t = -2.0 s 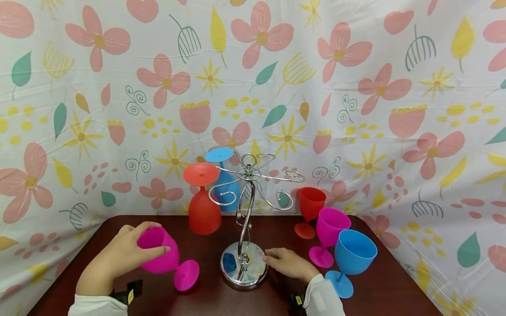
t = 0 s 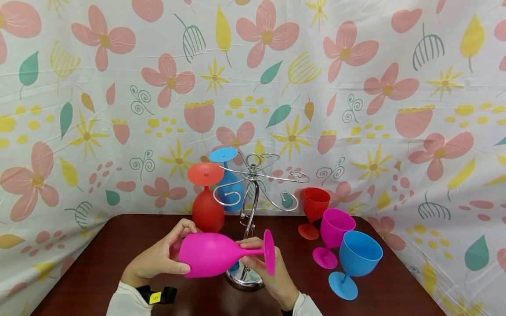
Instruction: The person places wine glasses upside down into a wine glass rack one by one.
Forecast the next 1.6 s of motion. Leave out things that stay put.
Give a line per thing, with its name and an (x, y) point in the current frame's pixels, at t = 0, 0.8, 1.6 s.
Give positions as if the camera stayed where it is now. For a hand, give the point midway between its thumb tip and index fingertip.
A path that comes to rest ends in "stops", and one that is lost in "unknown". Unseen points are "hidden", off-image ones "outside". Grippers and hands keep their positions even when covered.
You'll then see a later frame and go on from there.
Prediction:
pink plastic wine glass: (221, 255) (233, 255) (250, 257)
left hand: (201, 248) (219, 253) (237, 236)
right hand: (248, 250) (257, 246) (263, 236)

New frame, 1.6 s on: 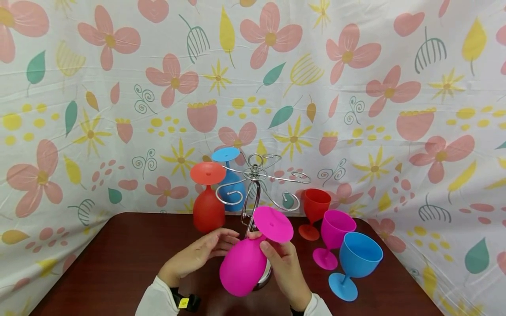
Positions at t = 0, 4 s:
pink plastic wine glass: (251, 256) (228, 231)
right hand: (265, 236) (276, 235)

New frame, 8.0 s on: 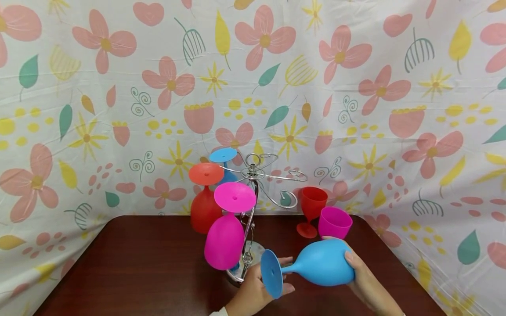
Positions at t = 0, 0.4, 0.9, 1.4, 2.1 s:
blue plastic wine glass: (315, 265) (309, 266) (302, 274) (288, 279) (284, 281)
left hand: (300, 271) (295, 266) (288, 260) (288, 256) (292, 260)

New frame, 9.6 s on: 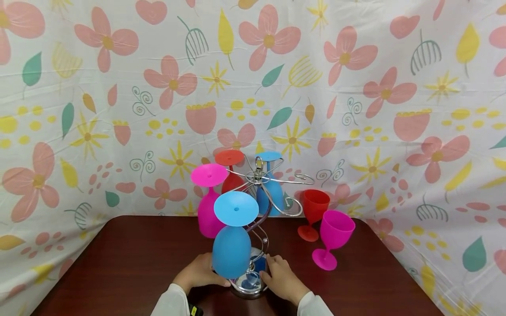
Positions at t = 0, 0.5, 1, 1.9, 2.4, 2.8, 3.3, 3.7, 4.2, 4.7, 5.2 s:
pink plastic wine glass: (210, 205) (208, 206) (208, 206) (214, 176) (228, 184) (233, 184) stops
blue plastic wine glass: (232, 241) (232, 242) (232, 242) (214, 229) (208, 213) (209, 209) (209, 209) (210, 206) stops
left hand: (238, 268) (246, 263) (260, 271) (246, 269) (236, 271) (233, 272) (233, 271) (234, 268) stops
right hand: (271, 265) (266, 259) (253, 249) (260, 255) (265, 262) (264, 268) (263, 273) (263, 269) (263, 267) (266, 269) (304, 269)

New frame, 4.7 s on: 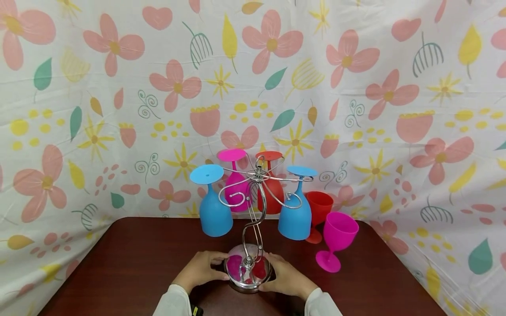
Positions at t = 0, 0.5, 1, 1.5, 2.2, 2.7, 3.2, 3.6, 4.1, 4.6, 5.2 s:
pink plastic wine glass: (338, 239) (338, 239) (336, 239) (334, 239) (338, 244) (335, 248) (324, 254) (296, 267) (282, 273) (279, 269) (257, 263)
left hand: (237, 267) (238, 267) (238, 267) (238, 267) (237, 267) (238, 273) (249, 274) (270, 265) (279, 271) (273, 266) (263, 256)
right hand: (269, 270) (307, 270) (340, 225) (340, 219) (339, 223) (345, 224) (346, 231) (319, 244) (303, 252) (297, 253) (276, 243)

